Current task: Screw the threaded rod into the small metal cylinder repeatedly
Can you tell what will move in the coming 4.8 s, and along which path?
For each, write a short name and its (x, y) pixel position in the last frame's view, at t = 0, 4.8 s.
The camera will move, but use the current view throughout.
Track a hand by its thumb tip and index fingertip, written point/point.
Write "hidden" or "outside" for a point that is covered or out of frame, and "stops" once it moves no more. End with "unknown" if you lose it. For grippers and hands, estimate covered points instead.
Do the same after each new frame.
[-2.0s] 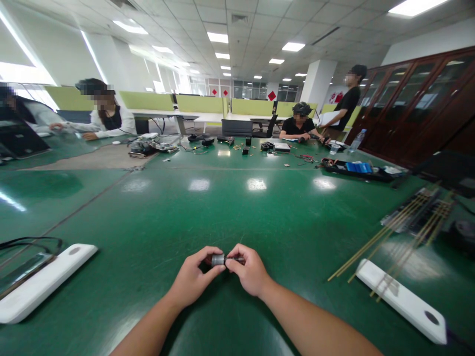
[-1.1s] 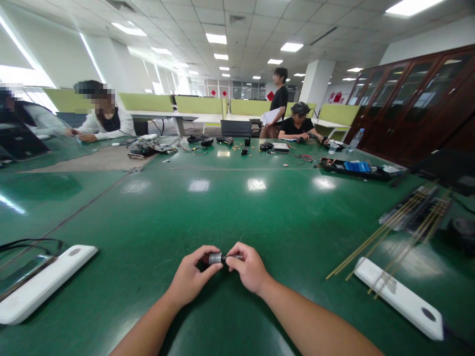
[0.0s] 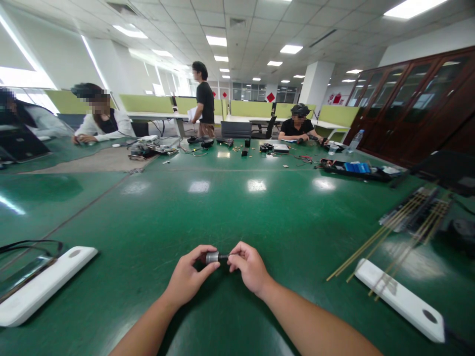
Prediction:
small metal cylinder with dark threaded rod: (216, 257) outside
right hand: (230, 257)/(231, 257) (205, 323)/(203, 314)

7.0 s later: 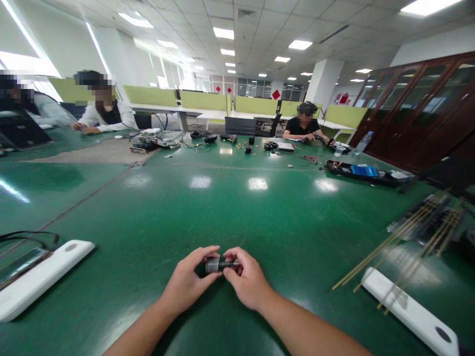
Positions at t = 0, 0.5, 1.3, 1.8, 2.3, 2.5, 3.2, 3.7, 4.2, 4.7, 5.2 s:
left hand: (217, 271)/(218, 248) (218, 272)/(219, 261) (219, 276)/(220, 264) (218, 276)/(220, 263) (218, 275)/(221, 263) (217, 276)/(221, 263) (214, 274)/(217, 261) (212, 273)/(215, 259) stops
right hand: (229, 270)/(225, 258) (225, 272)/(224, 268) (226, 268)/(224, 273) (226, 268)/(224, 271) (225, 270)/(224, 272) (226, 270)/(224, 272) (226, 268)/(224, 270) stops

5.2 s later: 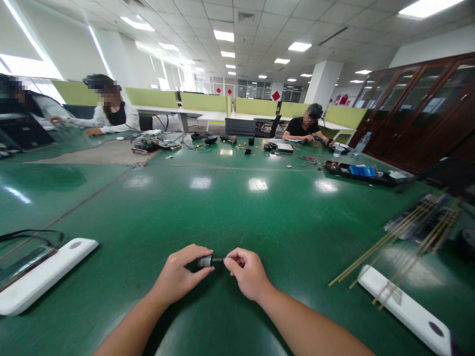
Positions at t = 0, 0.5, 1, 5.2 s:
small metal cylinder with dark threaded rod: (209, 261) (208, 260) (207, 258) outside
right hand: (227, 260)/(225, 264) (227, 258)/(226, 264) (230, 253)/(229, 260) (216, 322)/(207, 307)

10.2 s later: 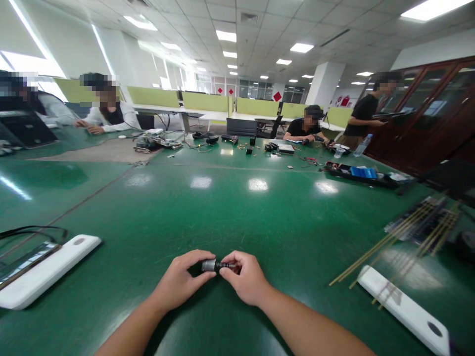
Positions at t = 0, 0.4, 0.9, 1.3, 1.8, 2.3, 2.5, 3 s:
right hand: (223, 270)/(222, 266) (223, 270)/(222, 266) (222, 270)/(222, 267) (222, 270)/(222, 267) (222, 270)/(222, 267) (223, 269)/(223, 265) (224, 267)/(224, 264) (228, 257)/(227, 260)

